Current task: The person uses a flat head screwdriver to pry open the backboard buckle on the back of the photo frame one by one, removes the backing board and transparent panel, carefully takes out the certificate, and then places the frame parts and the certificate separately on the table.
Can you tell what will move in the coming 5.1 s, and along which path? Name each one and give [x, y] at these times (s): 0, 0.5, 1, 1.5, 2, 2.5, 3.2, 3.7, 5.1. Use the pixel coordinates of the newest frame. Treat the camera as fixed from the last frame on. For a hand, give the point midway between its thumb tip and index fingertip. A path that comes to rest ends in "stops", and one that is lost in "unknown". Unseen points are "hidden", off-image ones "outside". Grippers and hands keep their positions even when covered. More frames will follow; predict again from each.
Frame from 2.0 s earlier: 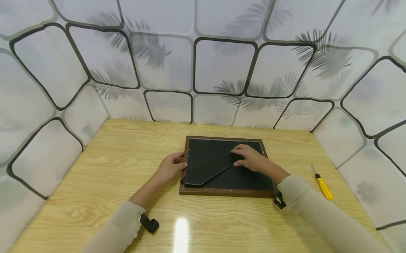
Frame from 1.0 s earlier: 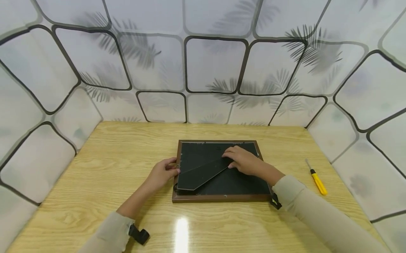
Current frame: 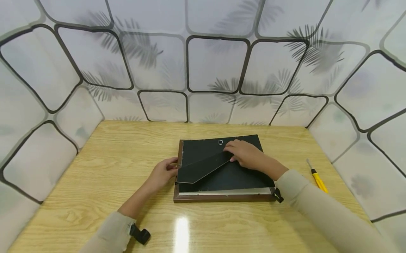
black backing board with stand: [223, 164] [233, 165] [238, 166] [238, 166] [238, 166] [237, 166] [241, 164] [258, 152] [295, 153]
brown wooden photo frame: [223, 171] [223, 171] [223, 171] [223, 171] [223, 171] [223, 171] [223, 171] [223, 171] [215, 175]
left hand: [179, 163] [179, 163] [179, 163] [179, 163] [179, 163] [180, 163] [179, 163] [179, 163] [172, 167]
right hand: [226, 155] [235, 157] [243, 159] [267, 157] [270, 159] [270, 159] [275, 156] [295, 154] [325, 168]

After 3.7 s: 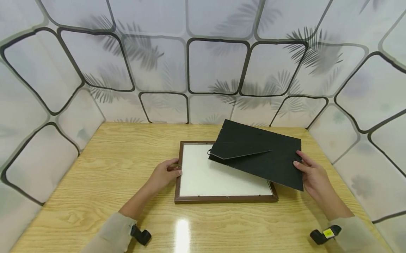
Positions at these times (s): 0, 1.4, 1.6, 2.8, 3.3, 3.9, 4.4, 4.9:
black backing board with stand: [259, 153] [296, 154] [291, 153] [278, 158] stops
brown wooden photo frame: [224, 171] [216, 175] [216, 175] [210, 177] stops
left hand: [180, 164] [173, 168] [173, 168] [166, 170] stops
right hand: [295, 155] [325, 169] [317, 169] [292, 185] [292, 184] [289, 178] [250, 165] [208, 172]

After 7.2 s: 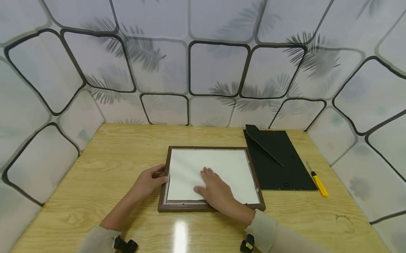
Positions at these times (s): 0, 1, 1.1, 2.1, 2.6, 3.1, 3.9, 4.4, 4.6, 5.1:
white paper certificate: [210, 174] [207, 178] [208, 178] [209, 177] [208, 178] [210, 175] [205, 182] [210, 173] [215, 169] [212, 161]
right hand: [198, 179] [196, 182] [196, 183] [197, 193] [198, 190] [200, 183] [196, 204] [202, 187] [208, 178] [223, 164]

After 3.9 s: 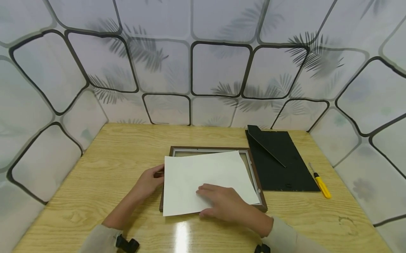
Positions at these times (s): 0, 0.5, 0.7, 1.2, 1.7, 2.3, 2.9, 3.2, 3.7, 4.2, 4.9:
brown wooden photo frame: [212, 178] [212, 178] [212, 178] [212, 178] [212, 178] [212, 178] [212, 178] [212, 179] [212, 184] [212, 188] [213, 192]
white paper certificate: [207, 182] [212, 172] [216, 169] [214, 161] [224, 155] [238, 149] [265, 144] [274, 140] [275, 123] [247, 128] [230, 146]
left hand: [169, 169] [169, 170] [168, 171] [169, 170] [169, 171] [169, 171] [169, 171] [169, 173] [168, 177] [167, 181] [167, 185]
right hand: [198, 204] [204, 187] [209, 178] [225, 164] [236, 158] [258, 147] [289, 147] [300, 142] [302, 124] [272, 137] [250, 149]

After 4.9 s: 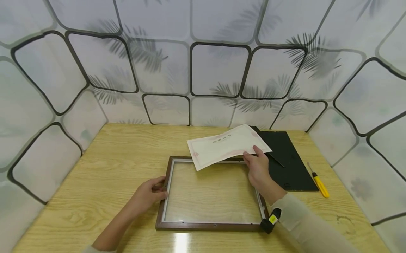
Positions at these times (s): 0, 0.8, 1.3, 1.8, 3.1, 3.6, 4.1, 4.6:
white paper certificate: [229, 146] [216, 144] [212, 142] stops
right hand: [249, 149] [234, 148] [228, 149] [227, 150] [254, 162] [253, 161] [252, 163] [245, 168]

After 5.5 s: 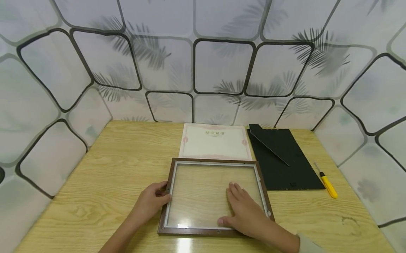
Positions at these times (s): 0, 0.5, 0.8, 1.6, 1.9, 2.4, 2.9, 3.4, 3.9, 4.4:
left hand: [170, 189] [170, 188] [170, 188] [170, 188] [170, 185] [171, 181] stops
right hand: [222, 204] [225, 215] [225, 227] [224, 234] [224, 234] [225, 230] [223, 219] [220, 214] [215, 214] [206, 215]

